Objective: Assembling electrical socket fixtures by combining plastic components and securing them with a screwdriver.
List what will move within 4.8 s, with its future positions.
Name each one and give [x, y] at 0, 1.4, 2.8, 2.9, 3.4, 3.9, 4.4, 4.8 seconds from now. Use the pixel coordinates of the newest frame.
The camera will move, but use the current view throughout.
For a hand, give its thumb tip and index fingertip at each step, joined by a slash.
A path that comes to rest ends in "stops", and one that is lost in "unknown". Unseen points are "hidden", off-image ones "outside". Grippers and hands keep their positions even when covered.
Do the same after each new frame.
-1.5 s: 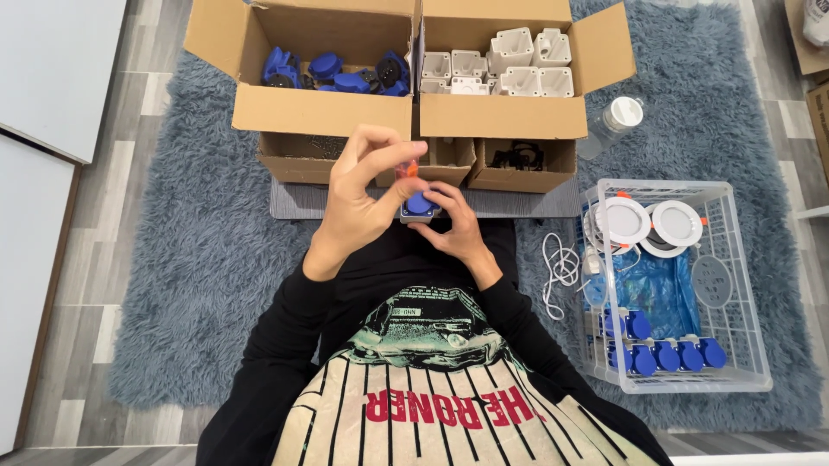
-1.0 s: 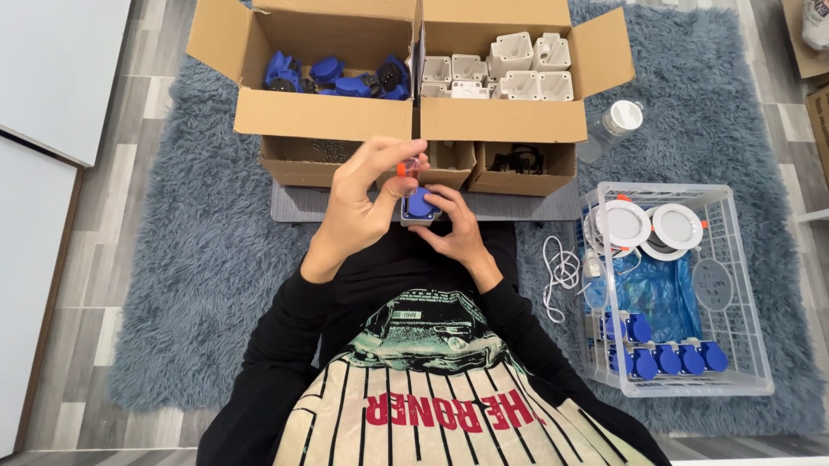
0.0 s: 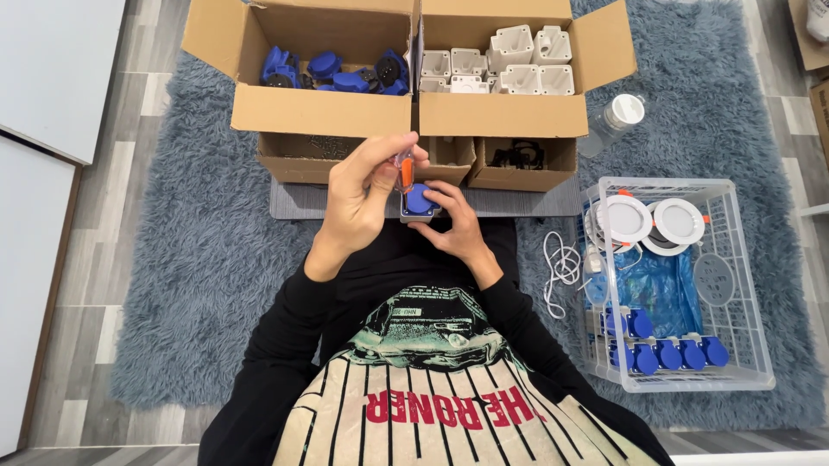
orange-handled screwdriver: [405, 173] [411, 173] [292, 137] [292, 135] [293, 144] [237, 178] [276, 207] [344, 214]
left hand: [398, 165]/[421, 136] [429, 189]/[427, 149] [314, 138]/[273, 117] [314, 134]/[269, 114] [309, 141]/[266, 121] [221, 171]/[127, 179] [267, 204]/[163, 198] [344, 216]/[260, 178]
right hand: [411, 222]/[424, 191] [411, 225]/[425, 192] [410, 228]/[425, 195] [408, 224]/[422, 193] [410, 223]/[423, 191] [413, 225]/[425, 191] [420, 222]/[433, 195] [431, 224]/[431, 210]

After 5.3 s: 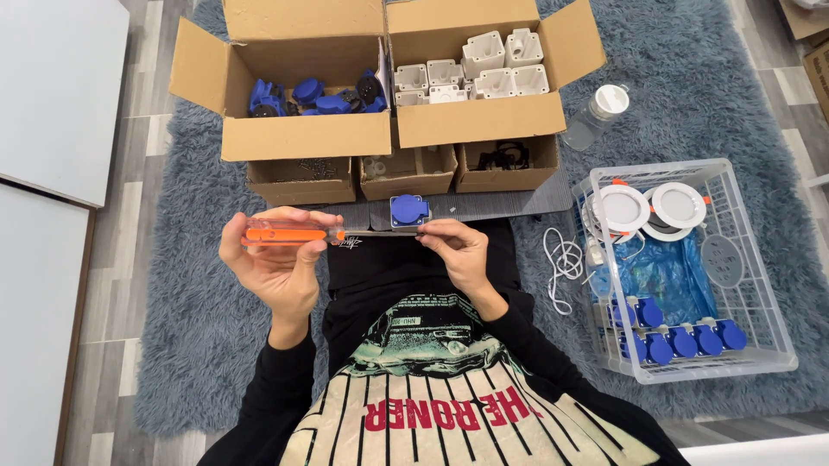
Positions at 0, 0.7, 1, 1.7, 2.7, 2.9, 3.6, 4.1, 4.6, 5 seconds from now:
orange-handled screwdriver: [324, 236] [329, 228] [330, 223] [275, 218] [365, 154] [371, 152] [380, 144] stops
left hand: [320, 236]/[234, 207] [325, 232]/[240, 204] [322, 225]/[240, 196] [270, 215]/[169, 200] [380, 138]/[362, 114] [354, 126]/[364, 95] [399, 139]/[388, 102] [395, 138]/[383, 105] [406, 145]/[395, 106] [404, 147]/[394, 105]
right hand: [422, 237]/[425, 228] [433, 233]/[440, 232] [438, 234]/[446, 234] [399, 239]/[404, 221] [396, 236]/[393, 229] stops

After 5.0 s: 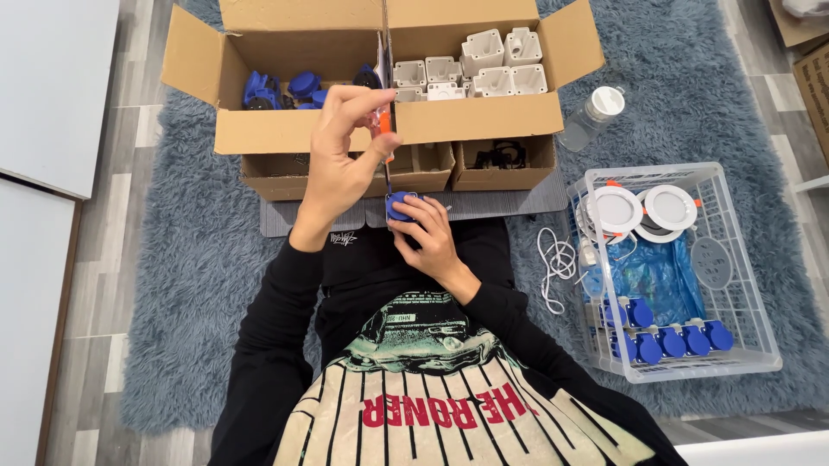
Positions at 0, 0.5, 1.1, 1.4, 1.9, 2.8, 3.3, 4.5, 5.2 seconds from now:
left hand: [403, 138]/[394, 96] [390, 125]/[389, 92] [390, 130]/[397, 92] [380, 124]/[396, 91] [370, 122]/[393, 92] [377, 126]/[396, 99] [383, 129]/[397, 98] [376, 125]/[393, 92] [385, 124]/[386, 87]

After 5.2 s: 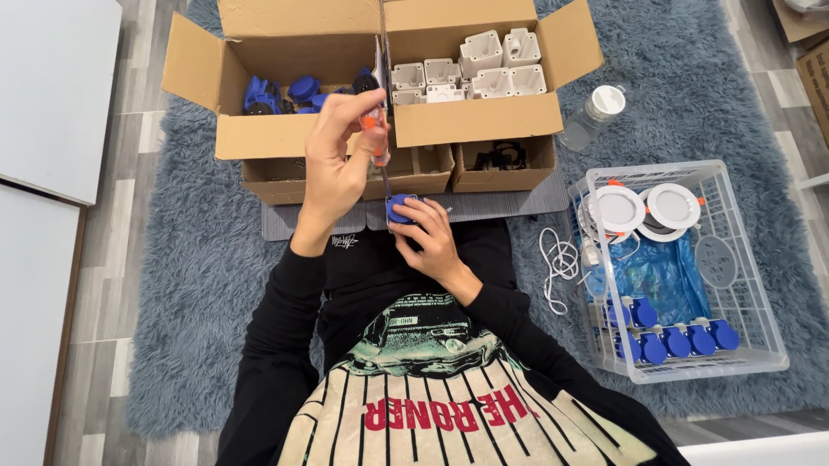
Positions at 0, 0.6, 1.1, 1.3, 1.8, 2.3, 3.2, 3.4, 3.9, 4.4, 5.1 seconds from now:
orange-handled screwdriver: [380, 146] [378, 144] [378, 144] [379, 144] [376, 145] [379, 142] [374, 140] [375, 139] [375, 136] [381, 134] [324, 204]
left hand: [383, 127]/[384, 91] [366, 123]/[385, 94] [367, 125]/[385, 94] [387, 129]/[381, 88] [378, 129]/[381, 90] [367, 126]/[381, 92] [371, 123]/[374, 91] [370, 127]/[375, 95] [391, 133]/[377, 89] [391, 142]/[375, 86] [349, 216]/[294, 151]

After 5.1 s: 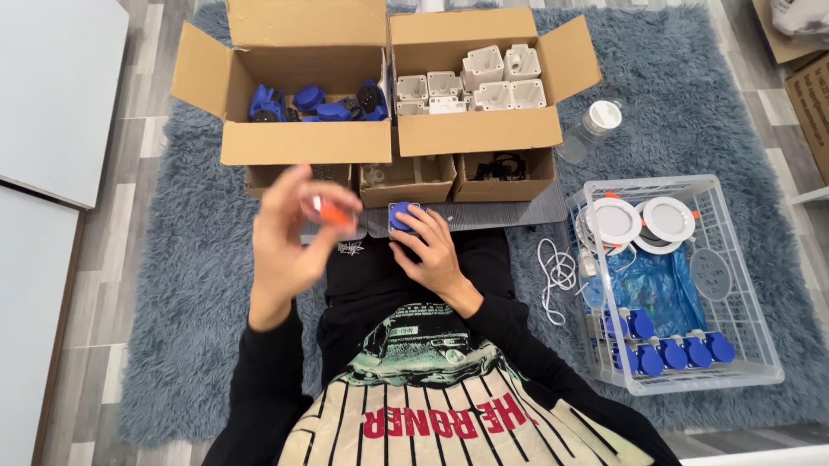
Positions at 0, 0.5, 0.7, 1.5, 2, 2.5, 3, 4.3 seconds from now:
orange-handled screwdriver: [334, 214] [424, 330] [439, 339] [430, 319] [430, 319] [430, 319] hidden hidden
white socket box with blue cap: [404, 217] [405, 219] [407, 220] [438, 284] [434, 281] [430, 286] [432, 278] [433, 284]
left hand: [358, 226]/[308, 161] [416, 321]/[435, 320] [429, 331]/[454, 337] [407, 300]/[421, 268] [427, 301]/[424, 253] [416, 275]/[432, 264] [428, 293]/[424, 252] [426, 299]/[422, 260]
right hand: [390, 240]/[390, 230] [383, 233]/[402, 201] [392, 231]/[403, 203] [443, 297]/[447, 267] [439, 294]/[448, 244] [431, 307]/[432, 268] [436, 300]/[440, 258] [437, 298]/[435, 265]

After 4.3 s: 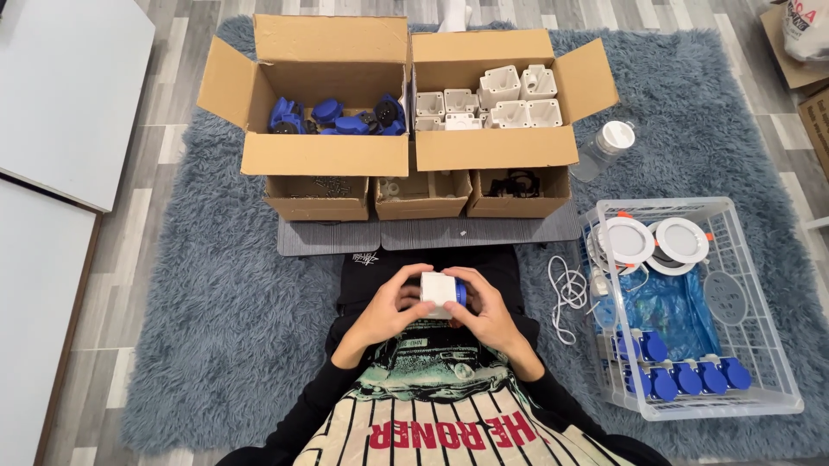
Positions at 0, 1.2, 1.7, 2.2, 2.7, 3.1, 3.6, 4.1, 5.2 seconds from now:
right hand: [445, 307]/[444, 274] [438, 311]/[443, 275] [445, 299]/[443, 275] [442, 303]/[443, 272] [445, 298]/[442, 272] [444, 301]/[443, 274] [441, 304]/[441, 275] [448, 294]/[446, 266] [453, 291]/[448, 267]

